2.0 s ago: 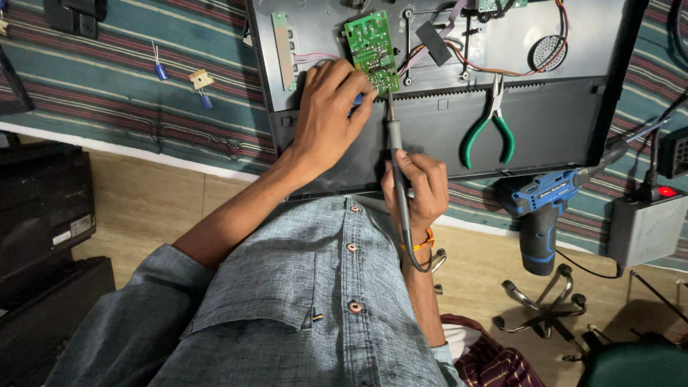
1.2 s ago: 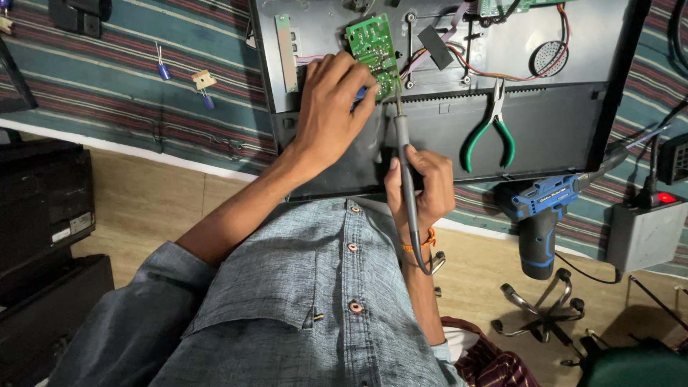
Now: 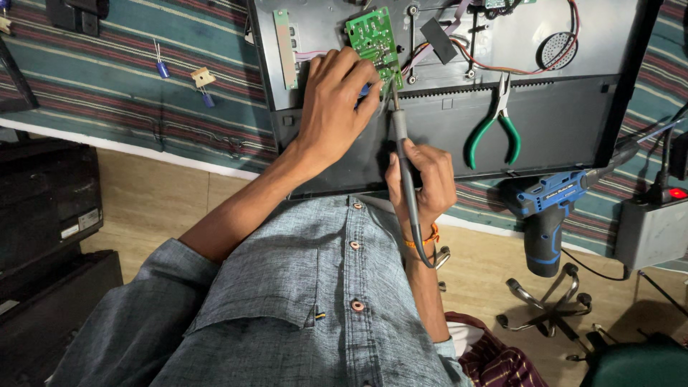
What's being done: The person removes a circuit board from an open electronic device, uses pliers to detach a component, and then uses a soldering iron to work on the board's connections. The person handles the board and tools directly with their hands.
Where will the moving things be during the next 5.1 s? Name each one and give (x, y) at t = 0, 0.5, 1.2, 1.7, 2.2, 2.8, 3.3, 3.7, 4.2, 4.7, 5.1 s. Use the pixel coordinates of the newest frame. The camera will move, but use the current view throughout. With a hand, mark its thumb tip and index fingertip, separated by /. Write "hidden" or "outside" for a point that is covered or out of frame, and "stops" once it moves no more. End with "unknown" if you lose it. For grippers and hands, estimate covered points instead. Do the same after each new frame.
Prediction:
grey soldering iron: (403, 142) (402, 144) (399, 143) (452, 118) (403, 31) (498, 18) (475, 48) (468, 92) (429, 134) (408, 136) (410, 140)
small green circuit board with brown component side: (375, 49) (374, 48) (373, 46) (375, 53) (372, 40) outside (434, 11) (400, 2) (398, 8) (405, 18) (405, 25)
blue solder wire spool: (364, 91) (367, 92) (267, 49) (185, 14) (197, 23) stops
left hand: (380, 86)/(372, 83) (382, 88)/(374, 85) (381, 87)/(378, 77) (207, 21)/outside (303, 61)/(296, 38) (404, 56)/(405, 41) (405, 58)/(407, 45) (383, 51)/(385, 29) (383, 61)/(388, 50) (379, 65)/(388, 62) (378, 65)/(382, 70)
right hand: (394, 151)/(408, 146) (396, 153)/(407, 148) (394, 154)/(402, 147) (427, 137)/(438, 127) (359, 80)/(388, 34) (478, 25)/(495, 5) (455, 51)/(473, 32) (443, 116)/(454, 99) (414, 154)/(433, 137) (398, 148)/(416, 141) (400, 150)/(418, 144)

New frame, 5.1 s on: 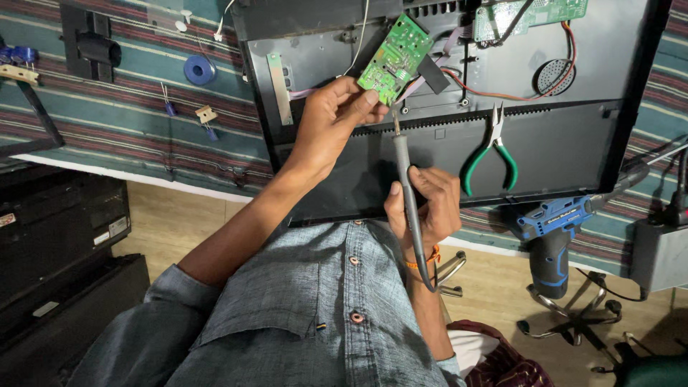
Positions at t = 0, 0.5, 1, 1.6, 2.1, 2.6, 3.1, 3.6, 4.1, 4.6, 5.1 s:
grey soldering iron: (405, 168) (402, 166) (404, 167) (417, 164) (426, 165) (435, 162) (422, 161) (437, 152) (480, 70) (512, 93) (506, 94)
small green circuit board with brown component side: (396, 59) (396, 61) (396, 61) (397, 61) (395, 60) (393, 57) (393, 57) (393, 57) (433, 42) (454, 60) (445, 62)
small dark capacitor: hidden hidden hidden hidden (373, 111) (359, 117) (256, 99) (143, 78) stops
left hand: (372, 95)/(378, 97) (375, 99)/(380, 100) (376, 99)/(377, 103) (377, 99)/(374, 106) (369, 101)/(369, 104) (360, 125)/(340, 105) (146, 66)/(131, 57) (308, 102)/(305, 80) (410, 98)/(431, 78) (430, 103)/(431, 89) (434, 98)/(438, 85)
right hand: (396, 178)/(413, 172) (394, 178)/(410, 170) (394, 177)/(410, 169) (416, 174)/(426, 166) (424, 178)/(434, 169) (434, 178)/(443, 167) (417, 174)/(432, 163) (422, 169)/(435, 156) (439, 90)/(463, 73) (473, 103)/(501, 96) (474, 100)/(501, 92)

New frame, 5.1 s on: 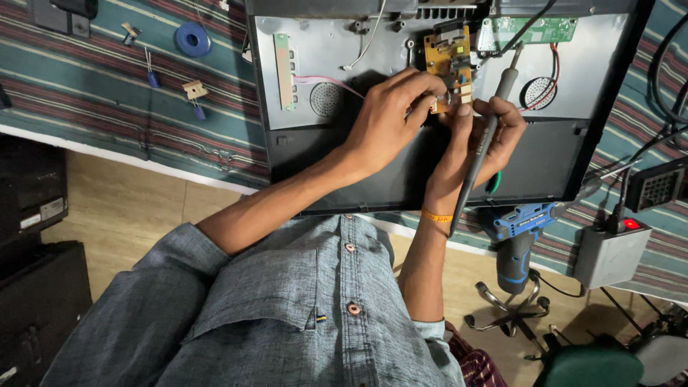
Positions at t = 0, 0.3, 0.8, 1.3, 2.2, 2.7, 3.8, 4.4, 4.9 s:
grey soldering iron: (498, 103) (509, 102) (470, 103) (420, 162) (407, 157) (409, 159) (410, 160) (416, 165) (412, 166)
small green circuit board with brown component side: (449, 67) (452, 64) (421, 47) (417, 50) (412, 53) (414, 55) (408, 60) (411, 66) (411, 65)
left hand: (433, 100)/(439, 88) (429, 100)/(432, 82) (396, 82)/(403, 77) (374, 82)/(383, 86) (378, 83)/(392, 88) (373, 87)/(391, 85) (382, 91)/(391, 82) (379, 88)/(387, 90) (380, 85)/(385, 89)
right hand: (468, 106)/(493, 102) (466, 108)/(495, 107) (442, 132)/(454, 115) (415, 174)/(428, 165) (399, 168)/(417, 156) (403, 169)/(420, 158) (405, 170)/(421, 159) (414, 177)/(424, 166) (409, 176)/(420, 167)

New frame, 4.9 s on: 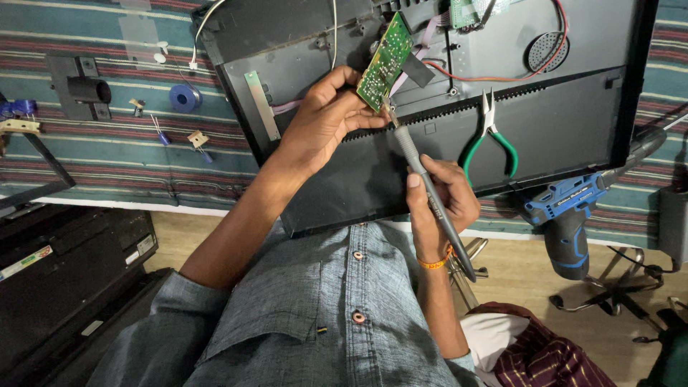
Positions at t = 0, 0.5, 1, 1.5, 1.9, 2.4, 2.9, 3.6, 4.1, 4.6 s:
grey soldering iron: (416, 161) (416, 160) (422, 163) (414, 164) (413, 163) (415, 164) (432, 161) (467, 191) (468, 239) (613, 292)
small green circuit board with brown component side: (385, 61) (385, 62) (375, 67) (381, 64) (377, 64) (379, 67) (367, 55) stops
small dark capacitor: hidden hidden hidden hidden hidden hidden (322, 105) (396, 166) (409, 204) (389, 231)
left hand: (364, 88)/(372, 90) (365, 90)/(373, 92) (361, 96)/(376, 87) (366, 103)/(379, 96) (364, 103)/(373, 93) (365, 97)/(366, 95) (323, 111)/(321, 107) (391, 176)/(402, 155) (399, 216)/(408, 201) (386, 228)/(390, 226)
right hand: (415, 173)/(426, 160) (414, 172)/(426, 161) (422, 175)/(433, 161) (414, 176)/(425, 163) (413, 173)/(424, 160) (413, 175)/(425, 163) (432, 173)/(444, 161) (463, 217)/(485, 204) (462, 264)/(482, 253) (610, 302)/(631, 302)

